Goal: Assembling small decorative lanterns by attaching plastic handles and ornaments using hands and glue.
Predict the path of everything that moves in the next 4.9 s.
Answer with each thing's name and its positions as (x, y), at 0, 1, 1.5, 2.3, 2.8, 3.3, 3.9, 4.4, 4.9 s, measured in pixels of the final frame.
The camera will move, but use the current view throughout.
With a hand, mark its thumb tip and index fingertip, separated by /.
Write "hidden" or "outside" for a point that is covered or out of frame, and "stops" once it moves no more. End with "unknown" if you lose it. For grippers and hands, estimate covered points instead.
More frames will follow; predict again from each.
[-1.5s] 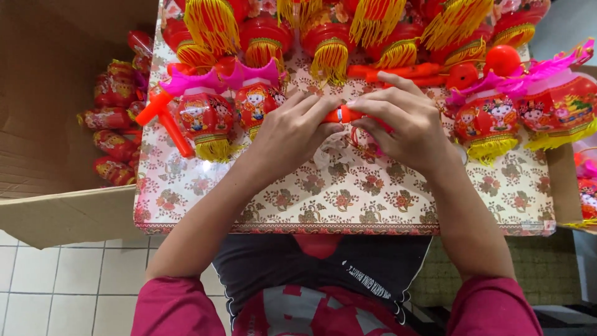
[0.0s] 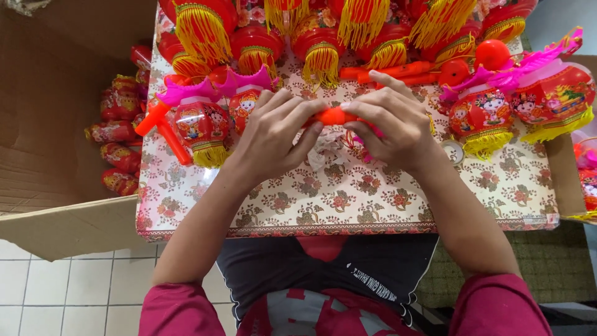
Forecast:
red pointed handle cap: (346, 116) (354, 113) (354, 109) (355, 104) (354, 105) (351, 111) (348, 117) (352, 116) (355, 117)
left hand: (324, 128)/(327, 109) (329, 127)/(320, 104) (323, 117)/(317, 96) (318, 114)/(317, 94) (320, 116)/(318, 93) (333, 128)/(318, 108) (334, 125)/(321, 107) (334, 126)/(318, 109) (331, 125)/(316, 120)
right hand: (341, 123)/(342, 108) (346, 121)/(352, 103) (346, 116)/(348, 101) (349, 110)/(356, 96) (348, 110)/(353, 98) (346, 114)/(349, 106) (343, 118)/(349, 110) (348, 118)/(355, 109) (350, 119)/(353, 109)

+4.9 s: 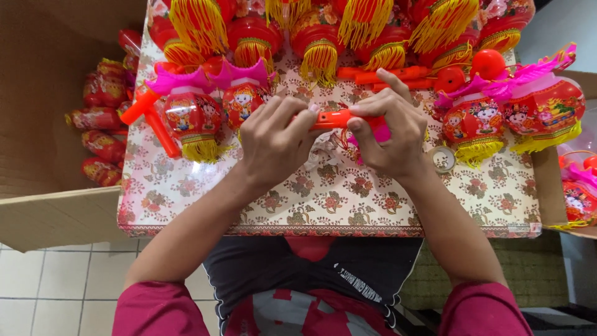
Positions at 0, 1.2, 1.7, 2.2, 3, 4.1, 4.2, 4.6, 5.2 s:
red plastic handle tube: (325, 120) (312, 103) (291, 84) (295, 77) (289, 79) (324, 119) (328, 126) (327, 119) (324, 119)
red lantern with pink roof: (378, 136) (378, 136) (379, 98) (354, 101) (373, 90) (389, 112) (417, 106) stops
red pointed handle cap: (354, 118) (337, 86) (298, 53) (306, 52) (306, 58) (345, 118) (343, 127) (340, 119) (343, 117)
left hand: (329, 125)/(313, 119) (322, 110)/(310, 102) (289, 87)/(305, 69) (293, 89)/(305, 68) (295, 87)/(298, 70) (331, 124)/(318, 111) (334, 129)/(325, 113) (337, 127)/(322, 106) (330, 133)/(326, 107)
right hand: (350, 120)/(352, 110) (374, 170)/(388, 59) (385, 101)/(412, 48) (381, 88)/(396, 52) (383, 88)/(417, 45) (383, 93)/(367, 84) (348, 114)/(342, 103) (330, 128)/(336, 112) (328, 128)/(332, 104)

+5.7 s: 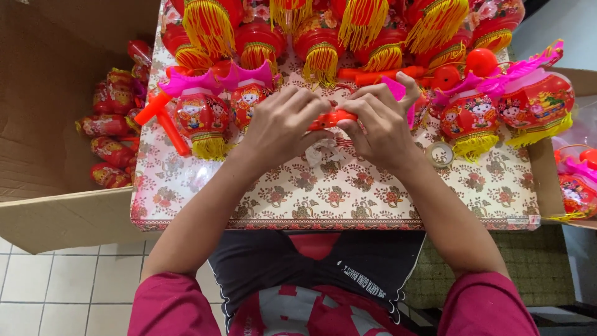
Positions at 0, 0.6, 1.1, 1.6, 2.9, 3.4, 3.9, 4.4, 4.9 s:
red plastic handle tube: (323, 120) (325, 117) (322, 121) (317, 122) (327, 121) (337, 141) (344, 145) (340, 128) (343, 127)
red pointed handle cap: (345, 118) (343, 117) (343, 117) (338, 119) hidden (308, 119) (308, 119) (308, 119) hidden
blue and white battery: hidden hidden hidden hidden (440, 101) (441, 150) (436, 152) stops
left hand: (331, 135)/(328, 106) (331, 125)/(328, 108) (329, 129)/(328, 111) (329, 134)/(327, 117) (341, 129)/(332, 116) (351, 148)/(350, 132) (349, 144)/(356, 149) (354, 144)/(360, 141) (349, 133)/(338, 122)
right hand: (330, 126)/(336, 107) (331, 122)/(336, 105) (331, 125)/(335, 108) (331, 126)/(332, 113) (471, 93)/(462, 86) (439, 163)/(441, 157) (365, 162)/(362, 149) (355, 162)/(351, 148) (448, 150)/(457, 149)

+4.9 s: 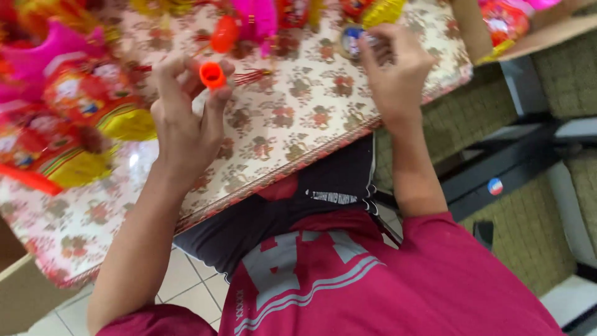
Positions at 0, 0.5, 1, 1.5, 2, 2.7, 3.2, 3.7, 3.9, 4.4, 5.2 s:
red plastic handle tube: (212, 77) (169, 69) (147, 55) (154, 69) (148, 64) (151, 69) (152, 78) (135, 72) (133, 58) (105, 56) (121, 53)
red pointed handle cap: hidden hidden hidden hidden hidden (186, 51) (184, 60) (193, 46) (193, 24) (202, 27) (197, 21)
blue and white battery: (374, 41) (365, 40) (357, 39) stops
left hand: (224, 80)/(200, 74) (182, 79)/(166, 56) (179, 63)/(141, 42) (185, 69)/(151, 46) (171, 69)/(139, 42) (161, 67)/(143, 41) (159, 75)/(153, 36) (179, 79)/(124, 53) (120, 62)/(110, 47) (94, 64)/(53, 34) (103, 58)/(94, 35)
right hand: (357, 39)/(368, 32) (356, 50)/(354, 36) (192, 68)/(190, 69) (184, 42)/(169, 43) (170, 60)/(156, 22) (174, 68)/(157, 45) (174, 75)/(171, 60) (181, 69)/(176, 39) (178, 48)/(175, 17) (188, 49)/(186, 13) (182, 44)/(181, 14)

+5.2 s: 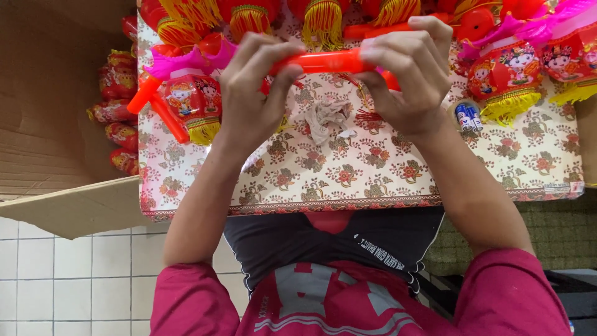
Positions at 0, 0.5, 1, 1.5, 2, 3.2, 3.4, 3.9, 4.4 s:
red plastic handle tube: (310, 63) (309, 69) (302, 52) (283, 60) (219, 56) (292, 83) (280, 80) (280, 87) (282, 81)
red lantern with pink roof: (419, 61) (419, 61) (401, 77) (365, 63) (247, 50) (327, 78) (314, 70) (318, 75) (338, 77)
red pointed handle cap: (364, 60) (353, 65) (336, 26) (276, 25) hidden (261, 46) (243, 46) (248, 55) (249, 45)
crumpled white cloth: (328, 120) (328, 120) (328, 120) (328, 120) (317, 120) (382, 65) (373, 65) (359, 84) (388, 82)
left hand: (298, 62)/(300, 47) (301, 71)/(311, 48) (299, 63)/(293, 47) (312, 85)/(306, 66) (223, 51)/(225, 25) (325, 87)/(313, 70) (313, 84)/(301, 66) (334, 95)/(299, 58) (346, 116)/(303, 51)
right hand: (354, 72)/(363, 52) (340, 76)/(353, 57) (393, 126)/(390, 27) (388, 75)/(397, 18) (313, 126)/(328, 111) (365, 93)/(360, 68) (342, 119)/(330, 93) (367, 90)/(362, 44) (385, 89)/(390, 52)

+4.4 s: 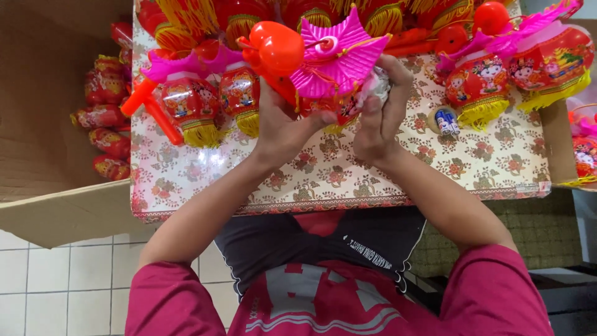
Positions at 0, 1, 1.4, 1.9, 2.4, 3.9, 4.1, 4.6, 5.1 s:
red plastic handle tube: (278, 84) (266, 80) (262, 79) (278, 60) (264, 79) hidden (275, 62) (295, 87) (279, 62)
red lantern with pink roof: (332, 78) (332, 74) (347, 85) (326, 89) (329, 93) (324, 79) (338, 85) (351, 101) (340, 98)
red pointed handle cap: (248, 50) (254, 69) (256, 74) (260, 46) (250, 74) (253, 43) (270, 55) (290, 80) (274, 55)
crumpled white cloth: (375, 87) (378, 76) (381, 51) (379, 77) (376, 64) (375, 73) (371, 51) (362, 55) (364, 53)
left hand: (337, 117)/(297, 58) (328, 116)/(313, 95) (324, 119)/(325, 104) (327, 125)/(325, 89) (332, 131)/(325, 89) (333, 113)/(318, 73) (328, 112)/(313, 73) (331, 120)/(321, 84) (320, 120)/(315, 107)
right hand: (372, 92)/(376, 60) (390, 85)/(383, 42) (372, 78)/(364, 57) (378, 97)/(377, 44) (377, 75)/(373, 30) (387, 81)/(367, 40) (376, 61)/(359, 35) (388, 60)/(349, 35) (381, 62)/(349, 46)

